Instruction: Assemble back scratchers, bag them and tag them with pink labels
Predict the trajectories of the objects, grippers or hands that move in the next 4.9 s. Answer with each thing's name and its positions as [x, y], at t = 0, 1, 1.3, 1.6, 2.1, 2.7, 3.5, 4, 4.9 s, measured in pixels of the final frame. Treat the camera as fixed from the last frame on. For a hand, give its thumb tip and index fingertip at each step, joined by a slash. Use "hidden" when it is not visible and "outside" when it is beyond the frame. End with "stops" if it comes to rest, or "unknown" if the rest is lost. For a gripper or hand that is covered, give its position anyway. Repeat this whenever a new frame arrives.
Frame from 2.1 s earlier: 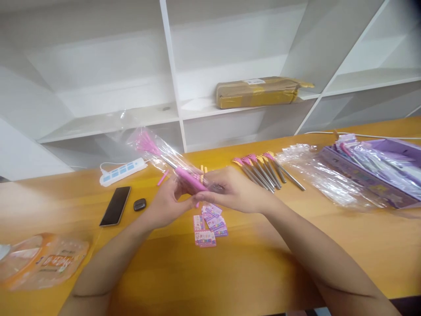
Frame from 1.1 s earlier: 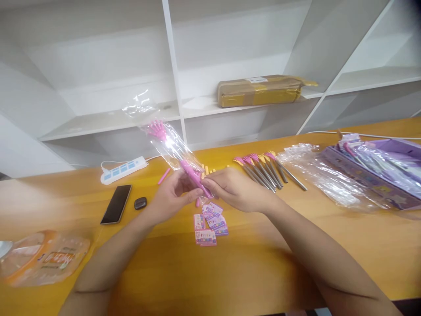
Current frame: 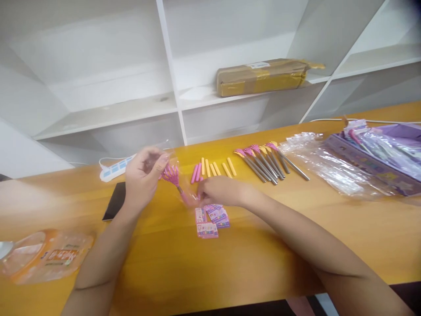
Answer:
pink back scratcher: [179, 187] [172, 193] [171, 195] [176, 196] [177, 197] [178, 199] [177, 200] [176, 198] [179, 193]
clear plastic bag: [175, 178] [172, 187] [171, 191] [176, 190] [177, 192] [177, 194] [176, 195] [175, 193] [179, 194]
pink and purple label card: hidden [212, 185] [191, 163] [169, 159] [171, 162] [169, 172] [169, 181] [167, 184] [170, 175]
left hand: [167, 156]/[164, 159] [156, 152]/[168, 153] [160, 154]/[171, 158] [163, 161]/[171, 163] [161, 161]/[168, 163] [164, 161]/[161, 173] [164, 157]/[158, 171] [163, 157]/[157, 173] [185, 182]/[184, 171]
right hand: [202, 206]/[207, 202] [216, 185]/[221, 191] [200, 165]/[205, 177] [181, 160]/[176, 162] [180, 162]/[182, 158] [181, 163]/[177, 167] [179, 176]/[171, 178] [180, 178]/[170, 182] [180, 168]/[181, 162]

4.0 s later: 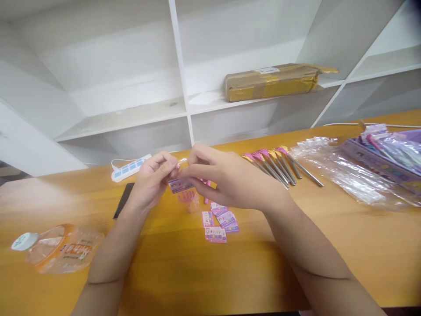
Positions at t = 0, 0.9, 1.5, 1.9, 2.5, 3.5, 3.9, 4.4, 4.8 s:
pink back scratcher: [189, 197] [191, 193] [190, 194] [192, 195] [192, 192] [192, 187] [188, 185] [175, 176] [211, 182]
clear plastic bag: [188, 193] [191, 194] [191, 196] [192, 196] [192, 195] [192, 188] [189, 181] [175, 173] [209, 177]
pink and purple label card: [180, 184] [182, 176] [179, 178] [185, 177] [187, 172] [188, 163] [188, 158] [171, 141] [200, 144]
left hand: [177, 158]/[170, 173] [197, 183]/[195, 173] [193, 183]/[192, 178] [194, 185]/[194, 178] [193, 179]/[192, 175] [189, 181]/[187, 164] [194, 197]/[191, 198] [182, 190]/[174, 195] [229, 199]/[220, 196]
right hand: [193, 179]/[183, 182] [193, 169]/[193, 164] [193, 180]/[195, 186] [192, 177]/[193, 180] [192, 176]/[205, 170] [194, 168]/[201, 173] [218, 181]/[217, 182] [260, 172]/[257, 173] [222, 201]/[225, 196]

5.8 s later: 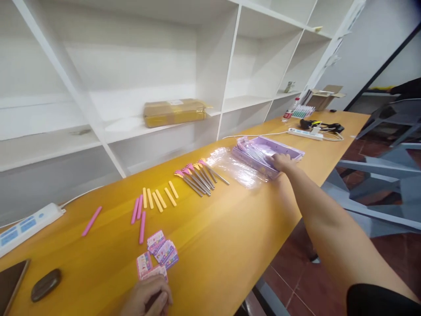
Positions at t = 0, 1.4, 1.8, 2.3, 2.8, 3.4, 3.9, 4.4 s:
telescopic metal rod with pink claw: [216, 173] [208, 170] [218, 162] [194, 146] [176, 164] [166, 183] [161, 184] [138, 169]
pink handle sleeve: [135, 211] [135, 211] [121, 214] [117, 205] [134, 232] [134, 227] [132, 232] [99, 212]
left hand: [166, 290]/[166, 310] [127, 230]/[130, 229] [120, 221]/[121, 221] [104, 207]/[99, 221] [142, 235]/[131, 256] [136, 231]/[139, 248] [139, 233]/[127, 257] [99, 216]/[95, 235]
right hand: [266, 155]/[271, 151] [211, 177]/[214, 173] [221, 167]/[220, 169] [186, 127]/[197, 149] [177, 135]/[188, 170] [163, 146]/[179, 183] [159, 155]/[175, 183] [172, 134]/[170, 132]

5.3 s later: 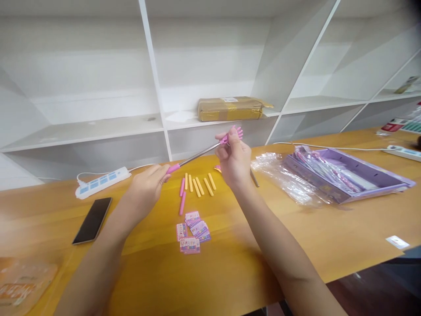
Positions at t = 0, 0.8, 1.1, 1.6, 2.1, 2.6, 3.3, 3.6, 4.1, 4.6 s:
telescopic metal rod with pink claw: [208, 149] [202, 156] [187, 160] [180, 164] [179, 167] [171, 176] [181, 163] [198, 146] [194, 149] [193, 149]
pink handle sleeve: [170, 170] [173, 172] [156, 175] [151, 177] [150, 176] [153, 182] [151, 174] [93, 164] [96, 166] [96, 166]
left hand: [166, 175]/[176, 168] [169, 178]/[177, 176] [160, 178]/[151, 188] [153, 173]/[144, 191] [146, 169]/[140, 189] [138, 180]/[142, 195] [144, 176]/[143, 182] [85, 162]/[90, 170] [92, 165]/[95, 174] [93, 166]/[99, 174]
right hand: [234, 125]/[218, 141] [218, 137]/[203, 153] [197, 155]/[199, 136] [200, 159]/[192, 161] [192, 162]/[187, 168] [181, 173]/[179, 177] [201, 153]/[205, 159] [274, 128]/[275, 134] [263, 136]/[267, 134] [262, 136]/[263, 136]

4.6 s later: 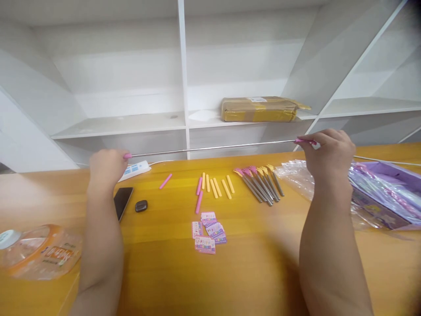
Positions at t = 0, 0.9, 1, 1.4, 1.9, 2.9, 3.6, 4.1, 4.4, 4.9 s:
telescopic metal rod with pink claw: [217, 147] [214, 149] [214, 151] [201, 167] [200, 168] [226, 144] [224, 144] [228, 146] [228, 147] [206, 163]
pink handle sleeve: [126, 156] [148, 160] [159, 161] [184, 172] [183, 172] [127, 151] [129, 152] [133, 154] [143, 156] [187, 168]
left hand: [124, 156]/[127, 163] [144, 161]/[145, 168] [155, 165]/[155, 172] [180, 170]/[174, 181] [180, 170]/[172, 182] [124, 149]/[121, 158] [125, 151]/[124, 160] [129, 155]/[128, 164] [140, 158]/[140, 164] [182, 168]/[180, 174]
right hand: [296, 139]/[298, 139] [271, 137]/[272, 142] [256, 140]/[258, 146] [210, 162]/[209, 171] [211, 162]/[209, 171] [328, 133]/[326, 135] [316, 133]/[314, 137] [325, 133]/[321, 139] [310, 134]/[308, 139] [221, 156]/[218, 163]

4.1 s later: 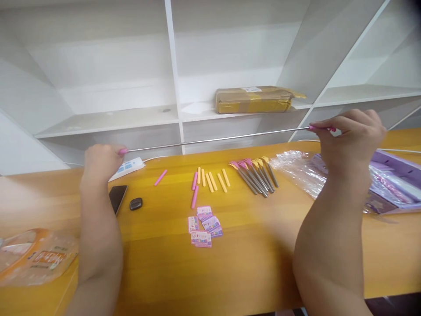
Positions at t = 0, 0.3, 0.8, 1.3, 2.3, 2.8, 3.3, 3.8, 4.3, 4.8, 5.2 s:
telescopic metal rod with pink claw: [221, 139] [221, 141] [199, 158] [195, 164] [219, 141] [221, 141] [229, 133] [218, 138] [197, 157] [191, 164] [190, 169]
pink handle sleeve: [122, 152] [133, 153] [181, 163] [179, 167] [126, 147] [120, 147] [125, 147] [156, 154] [178, 165] [173, 171] [174, 174]
left hand: [118, 153]/[118, 162] [130, 155]/[131, 162] [175, 164]/[174, 170] [175, 167]/[174, 173] [120, 148]/[121, 154] [117, 150]/[119, 156] [121, 150]/[125, 155] [152, 158]/[155, 162] [177, 167]/[179, 172] [175, 173]/[177, 175] [178, 176]/[179, 180]
right hand: [318, 122]/[314, 128] [303, 123]/[301, 129] [214, 150]/[212, 157] [206, 159]/[206, 166] [298, 135]/[301, 133] [310, 137]/[308, 131] [321, 113]/[324, 118] [269, 118]/[264, 130] [204, 150]/[205, 160] [256, 156]/[260, 157] [273, 165]/[286, 164]

